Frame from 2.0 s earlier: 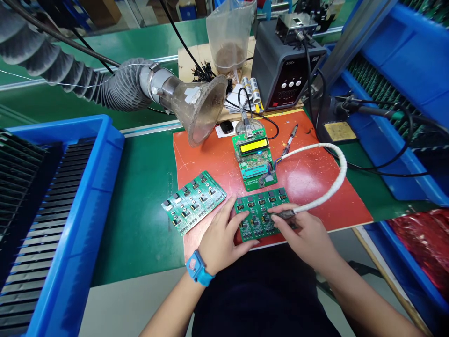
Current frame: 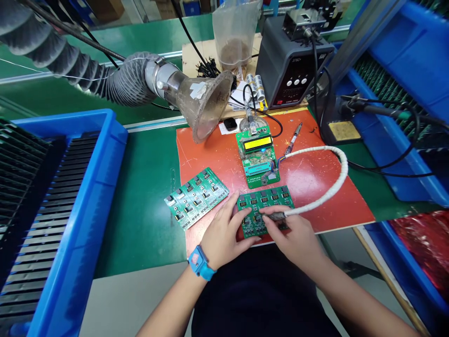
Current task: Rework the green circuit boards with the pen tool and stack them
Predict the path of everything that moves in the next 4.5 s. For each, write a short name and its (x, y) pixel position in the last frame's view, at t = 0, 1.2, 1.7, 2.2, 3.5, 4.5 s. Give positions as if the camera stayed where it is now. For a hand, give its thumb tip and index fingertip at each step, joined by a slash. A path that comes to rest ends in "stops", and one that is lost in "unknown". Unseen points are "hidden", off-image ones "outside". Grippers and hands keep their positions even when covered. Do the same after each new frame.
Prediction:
pen probe tool with white-wrapped cable: (278, 216) (276, 213) (276, 213) (275, 213) (270, 221) (266, 221)
right hand: (266, 217)/(263, 214) (265, 217)/(263, 214) (265, 216)/(262, 214) (265, 217)/(262, 214) (257, 222)/(254, 216) (255, 221)/(252, 219)

